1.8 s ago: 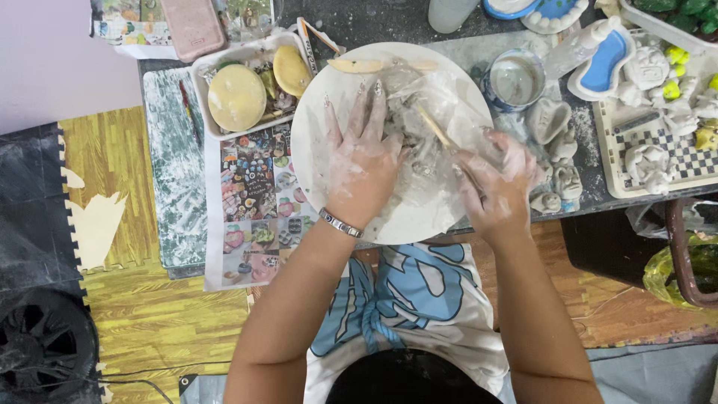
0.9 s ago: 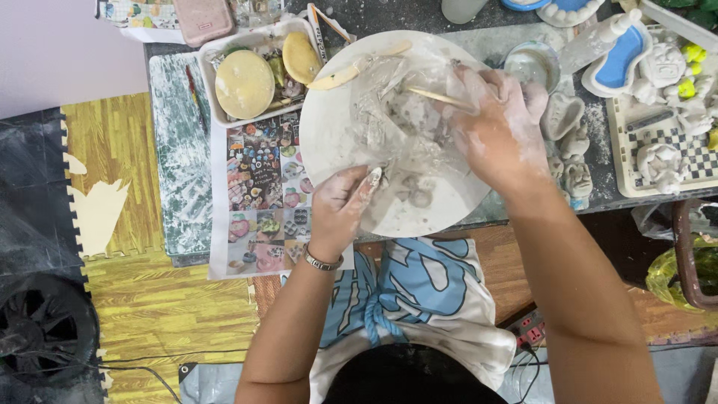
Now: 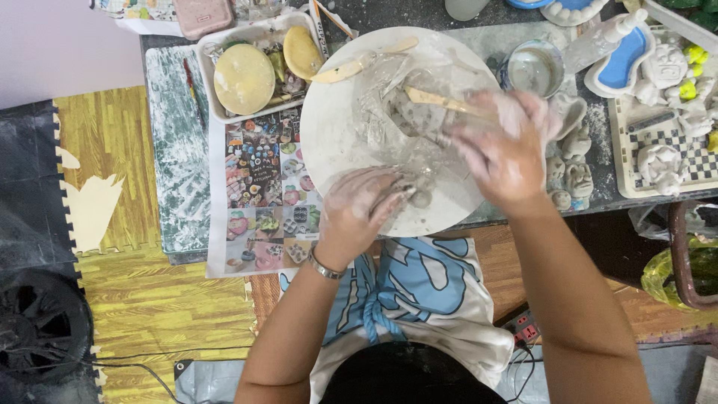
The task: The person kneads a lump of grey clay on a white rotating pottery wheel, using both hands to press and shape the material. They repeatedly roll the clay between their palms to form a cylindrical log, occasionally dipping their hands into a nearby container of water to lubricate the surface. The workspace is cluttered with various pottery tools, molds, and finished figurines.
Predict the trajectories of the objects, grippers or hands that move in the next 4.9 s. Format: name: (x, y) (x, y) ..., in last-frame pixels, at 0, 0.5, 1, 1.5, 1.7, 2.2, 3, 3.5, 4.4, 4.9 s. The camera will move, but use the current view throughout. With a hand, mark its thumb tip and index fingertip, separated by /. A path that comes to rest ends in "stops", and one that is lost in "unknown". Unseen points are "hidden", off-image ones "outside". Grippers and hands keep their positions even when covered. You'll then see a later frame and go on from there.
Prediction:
grey clay lump: (418, 191) (403, 199) (417, 194) (417, 194) (417, 194) (417, 194) (417, 194) (417, 194) hidden hidden
wooden modeling tool with angled blade: (447, 102) (462, 119) stops
clear spray bottle: (600, 40) (600, 40) (600, 40) (600, 40) (622, 33) (491, 215) (470, 234) (685, 51) (607, 49) (607, 49)
clear plastic sheet: (424, 110) (445, 114) stops
left hand: (398, 198)/(392, 176) (399, 217)/(390, 179) (403, 224)/(388, 179) (400, 218)/(381, 176) (399, 231)/(380, 185) (406, 233)/(380, 183) (412, 245)/(386, 187) (404, 234)/(377, 177) (397, 237)/(357, 174) (391, 234)/(347, 171)
right hand: (451, 143)/(451, 138) (417, 203)/(419, 187) (441, 189)/(440, 173) (598, 44)/(646, 6) (628, 30)/(653, 12) (471, 225)/(489, 194) (447, 225)/(468, 209) (660, 56)/outside (397, 231)/(376, 176) (407, 208)/(385, 188)

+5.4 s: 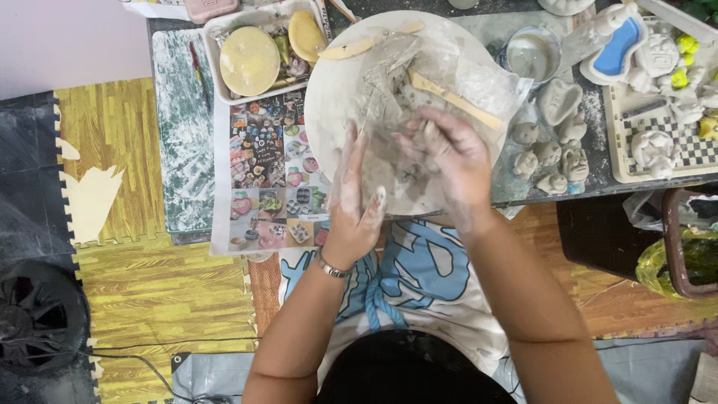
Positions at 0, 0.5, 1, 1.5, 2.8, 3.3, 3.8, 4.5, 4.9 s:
grey clay lump: (413, 168) (463, 146) (481, 150) (481, 161) (445, 159) (471, 150) (474, 146) (454, 150) (448, 156)
left hand: (383, 189)/(361, 134) (405, 193)/(392, 158) (412, 188)/(404, 165) (415, 187)/(411, 174) (454, 177)/(440, 120) (393, 183)/(388, 152) (394, 179)/(386, 174) (387, 175)/(386, 169) (425, 160)/(434, 130)
right hand: (431, 131)/(424, 115) (473, 107)/(471, 136) (505, 113)/(486, 125) (511, 126)/(489, 124) (460, 135)/(445, 144) (485, 111)/(475, 137) (498, 113)/(476, 133) (489, 119)/(459, 119) (454, 129)/(420, 124)

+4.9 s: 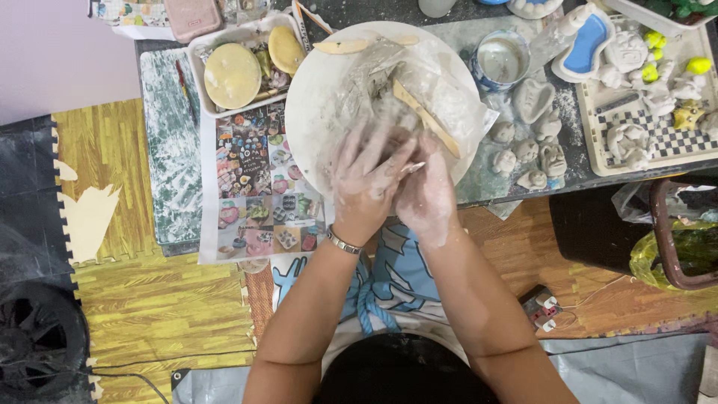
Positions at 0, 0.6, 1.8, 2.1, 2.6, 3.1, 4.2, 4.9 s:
grey clay lump: (426, 160) (418, 170) hidden hidden (368, 179) (373, 178) hidden (392, 184)
left hand: (405, 164)/(411, 135) (374, 184)/(357, 139) (369, 142)/(395, 117) (374, 138)/(393, 121) (326, 140)/(362, 123) (328, 147)/(358, 107) (315, 131)/(361, 86) (312, 156)/(346, 110)
right hand: (432, 134)/(399, 130) (418, 141)/(426, 157) (405, 208)/(432, 122) (401, 249)/(403, 119) (361, 219)/(399, 146) (360, 184)/(383, 119) (372, 193)/(361, 177) (392, 174)/(389, 191)

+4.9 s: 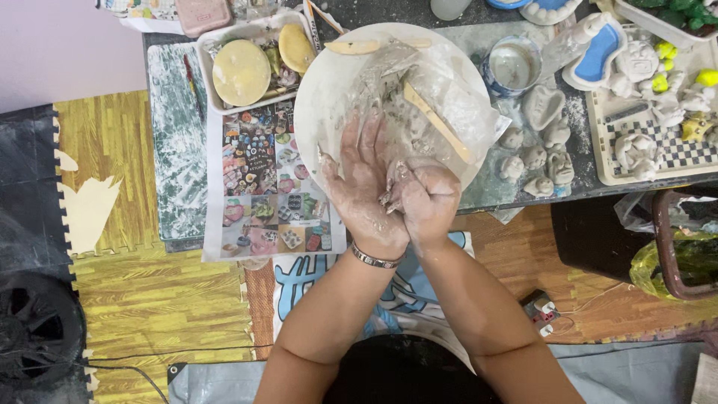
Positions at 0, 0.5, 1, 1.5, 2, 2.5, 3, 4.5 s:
grey clay lump: (402, 189) (399, 192) (396, 196) (392, 200) (417, 163) (447, 160) hidden (428, 168)
left hand: (323, 158)/(358, 113) (343, 149)/(402, 97) (326, 144)/(369, 131) (329, 151)/(368, 106) (324, 149)/(360, 101) (422, 174)/(423, 137) (424, 177)/(405, 121) (370, 189)/(373, 143)
right hand: (402, 178)/(398, 196) (408, 201)/(387, 155) (390, 201)/(373, 152) (366, 216)/(363, 167) (450, 118)/(431, 111) (483, 121)/(471, 96) (447, 140)/(403, 125) (465, 134)/(424, 138)

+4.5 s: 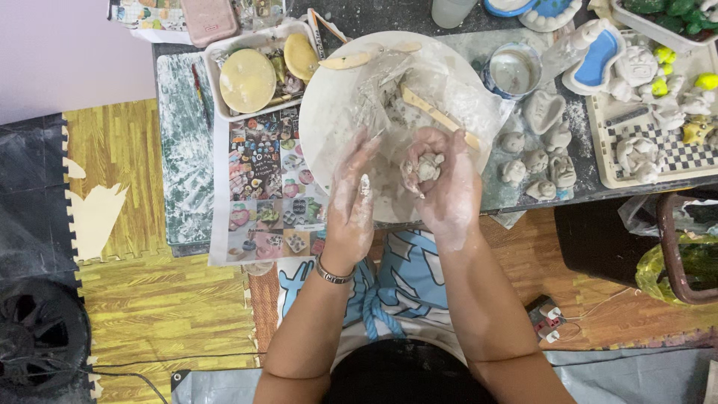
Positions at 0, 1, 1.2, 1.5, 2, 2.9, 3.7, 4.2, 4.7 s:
grey clay lump: (429, 167) (392, 206) (388, 204) (382, 201) (374, 197) hidden hidden hidden hidden
left hand: (372, 187)/(375, 143) (365, 154)/(396, 111) (403, 188)/(415, 127) (417, 194)/(407, 139) (317, 151)/(377, 119) (317, 178)/(344, 141) (344, 173)/(351, 148) stops
right hand: (465, 132)/(424, 138) (408, 208)/(431, 142) (443, 229)/(458, 136) (428, 275)/(439, 150) (393, 223)/(384, 157) outside outside outside outside

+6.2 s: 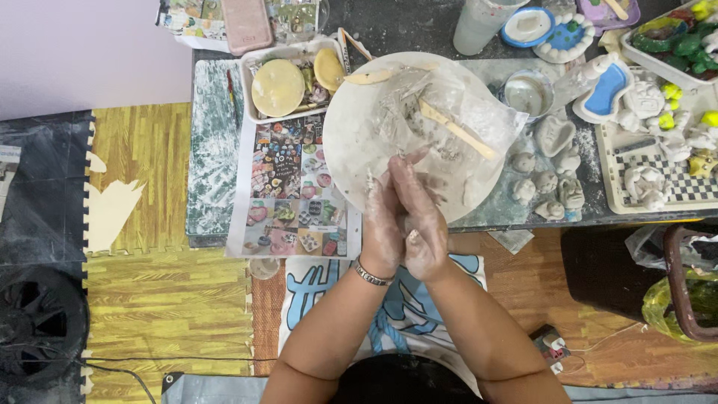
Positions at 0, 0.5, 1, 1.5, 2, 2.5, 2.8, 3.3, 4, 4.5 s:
grey clay lump: hidden hidden hidden hidden hidden hidden (407, 226) (399, 232) (406, 242) (407, 246)
left hand: (371, 185)/(409, 155) (370, 189)/(406, 162) (383, 222)/(393, 161) (361, 208)/(400, 172) (368, 204)/(419, 191) (432, 219)/(439, 183) (388, 201)/(425, 196) (372, 202)/(418, 201) (381, 209)/(422, 209) (384, 214)/(424, 222)
right hand: (413, 236)/(404, 167) (393, 284)/(397, 196) (417, 223)/(418, 151) (395, 289)/(380, 214) (391, 297)/(391, 220) (508, 200)/(500, 141) (452, 214)/(429, 185) (392, 263)/(384, 205) (397, 263)/(395, 208) (392, 260)/(396, 212)

